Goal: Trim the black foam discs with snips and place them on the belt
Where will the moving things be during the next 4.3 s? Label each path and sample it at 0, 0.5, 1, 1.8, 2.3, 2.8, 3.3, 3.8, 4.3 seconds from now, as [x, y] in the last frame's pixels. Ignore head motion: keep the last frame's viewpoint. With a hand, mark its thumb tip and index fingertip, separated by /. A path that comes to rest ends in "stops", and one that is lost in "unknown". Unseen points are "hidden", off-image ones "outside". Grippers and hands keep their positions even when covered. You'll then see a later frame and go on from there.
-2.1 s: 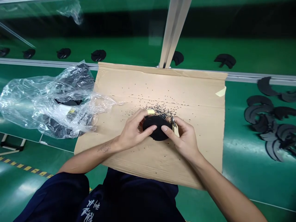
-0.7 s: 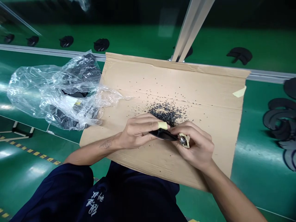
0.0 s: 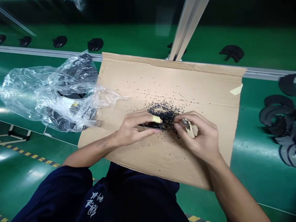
snips with yellow-taped handles: [188, 127] [172, 130] [172, 132] [174, 125] [168, 143] [175, 128] stops
layered black foam disc: [152, 126] [154, 129] [155, 132] [157, 124] [164, 128] [163, 130] [164, 133] [166, 135] [164, 133]
left hand: [161, 131]/[161, 122] [164, 136]/[164, 126] [163, 137]/[164, 129] [162, 127]/[161, 118] [156, 126]/[164, 123] [154, 128]/[164, 122] [156, 130]/[167, 124] [159, 134]/[169, 127] [160, 134]/[168, 127]
right hand: [174, 124]/[172, 121] [171, 127]/[166, 121] [169, 131]/[165, 124] [175, 124]/[169, 119] [171, 130]/[165, 132] [179, 123]/[171, 119] [177, 123]/[171, 120] [182, 123]/[174, 122] [183, 122]/[172, 117]

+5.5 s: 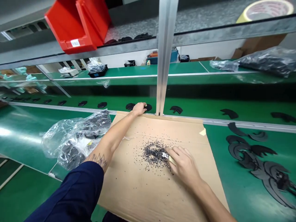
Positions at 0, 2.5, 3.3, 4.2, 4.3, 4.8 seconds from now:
notched black foam piece: [148, 107] [150, 153] stops
clear plastic bag of foam discs: [78, 139] hidden [80, 136] [84, 137] [85, 135] [78, 122]
right hand: [170, 154]/[165, 150] [157, 158]/[157, 157] stops

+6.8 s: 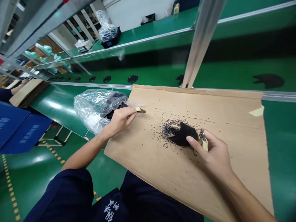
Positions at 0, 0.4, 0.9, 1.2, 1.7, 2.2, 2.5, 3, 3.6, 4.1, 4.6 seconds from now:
snips with yellow-taped handles: [203, 139] [205, 139] [200, 142] [200, 142] [201, 144] [198, 154] [197, 153] [197, 151] [197, 154] [199, 151] [188, 145]
notched black foam piece: [185, 134] [188, 136] [185, 138] [184, 137] [180, 137] [178, 143] [177, 144] [175, 142] [174, 145] [173, 143] [171, 140]
round black foam disc: [141, 111] [181, 126] [176, 130] [174, 130] [173, 131] [173, 137] [172, 139] [170, 137] [170, 141] [169, 139] [170, 138]
left hand: [137, 112]/[140, 113] [173, 130]/[172, 128] [175, 133]/[175, 127] [175, 132]/[174, 127] [175, 135]/[178, 131] [178, 145]/[183, 134] [176, 145]/[182, 136] [178, 147]/[183, 138] [175, 141]/[178, 142] [175, 137]/[181, 143] [177, 146]/[179, 138]
right hand: [187, 134]/[200, 145] [189, 135]/[194, 141] [185, 137]/[192, 144] [184, 137]/[190, 143] [184, 139]/[188, 136] [185, 146]/[183, 143] [184, 147]/[182, 143] [181, 146]/[181, 144] [182, 147]/[182, 147] [183, 144]/[185, 144] [187, 142]/[183, 138]

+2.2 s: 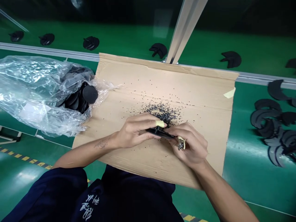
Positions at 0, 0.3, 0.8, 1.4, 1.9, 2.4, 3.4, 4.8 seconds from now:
snips with yellow-taped handles: [181, 144] [180, 142] [181, 140] [180, 144] [183, 140] [171, 130] [168, 130] [168, 131]
notched black foam piece: [162, 133] [160, 135] [158, 133] [157, 136] [156, 134] [154, 129] [157, 131] [159, 134]
round black foam disc: [156, 131] [155, 134] [152, 131] [152, 136] [152, 133] [152, 129] [155, 131] [157, 133]
left hand: [161, 137]/[168, 124] [159, 136]/[167, 127] [162, 138]/[167, 127] [158, 133]/[161, 131] [158, 130]/[164, 132] [160, 135]/[163, 126] [162, 134]/[165, 126] [154, 130]/[163, 126]
right hand: [168, 135]/[167, 133] [167, 135]/[166, 134] [164, 134]/[165, 133] [165, 136]/[166, 137] [166, 132]/[169, 133] [170, 127]/[166, 124] [174, 127]/[170, 126] [171, 130]/[166, 121]

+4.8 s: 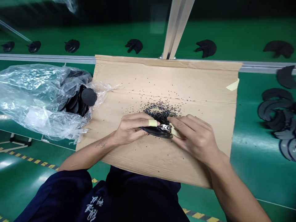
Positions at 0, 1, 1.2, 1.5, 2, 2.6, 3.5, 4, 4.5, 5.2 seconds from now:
snips with yellow-taped handles: [168, 128] [171, 122] [174, 120] [175, 118] [182, 134] [188, 122] [187, 121] [176, 131] [177, 141] [181, 136]
notched black foam piece: [157, 132] [81, 9] [97, 27] [84, 45] stops
notched black foam piece: [135, 46] [135, 46] [135, 46] [135, 46] [167, 120] [168, 119] [166, 124] [160, 130] [159, 134] [158, 130]
round black foam disc: [154, 131] [81, 9] [97, 27] [84, 45] stops
round black foam disc: [89, 97] [89, 97] [89, 97] [89, 97] [89, 97] [89, 94] [157, 122] [155, 130] [152, 132] [149, 129]
left hand: [153, 128]/[161, 123] [110, 49]/[114, 48] [106, 47]/[110, 40] [130, 43]/[129, 40] [156, 119]/[163, 123] [87, 95]/[88, 89] [158, 120]/[158, 115] [159, 130]/[165, 123] [160, 138]/[166, 124] [159, 136]/[165, 123]
right hand: [171, 127]/[165, 119] [175, 121]/[170, 113] [180, 119]/[173, 110] [176, 119]/[173, 107] [175, 127]/[170, 124] [173, 120]/[177, 119] [170, 122]/[175, 119] [164, 129]/[166, 126] [165, 134]/[163, 132] [162, 132]/[166, 131]

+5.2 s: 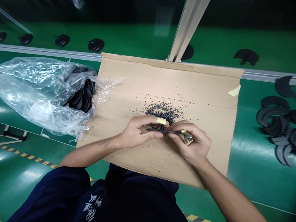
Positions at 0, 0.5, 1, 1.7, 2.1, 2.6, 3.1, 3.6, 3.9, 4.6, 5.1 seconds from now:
snips with yellow-taped handles: [186, 138] [181, 137] [172, 130] [171, 130] [175, 131] [175, 128] [170, 145] [186, 130] [173, 130] [172, 134] [179, 129]
notched black foam piece: [162, 130] [156, 131] [154, 131] [154, 132] [154, 129] [155, 126] [161, 128] [159, 129] [161, 133] [162, 136] [159, 127]
round black foam disc: [155, 129] [152, 131] [151, 131] [151, 132] [151, 129] [153, 126] [158, 128] [157, 129] [158, 132] [158, 135] [155, 126]
left hand: [165, 136]/[170, 124] [164, 138]/[167, 126] [161, 134]/[167, 126] [162, 135]/[166, 127] [163, 135]/[167, 124] [161, 130]/[164, 122] [153, 123]/[162, 122] [157, 126]/[163, 122] [160, 133]/[164, 126] [161, 136]/[166, 129] [158, 129]/[162, 120]
right hand: [167, 132]/[171, 131] [167, 133]/[167, 130] [171, 127]/[167, 123] [176, 124]/[170, 122] [175, 125]/[170, 124] [170, 127]/[167, 124] [170, 132]/[168, 131] [178, 126]/[174, 124] [173, 127]/[169, 122] [175, 127]/[170, 124] [179, 125]/[173, 123]

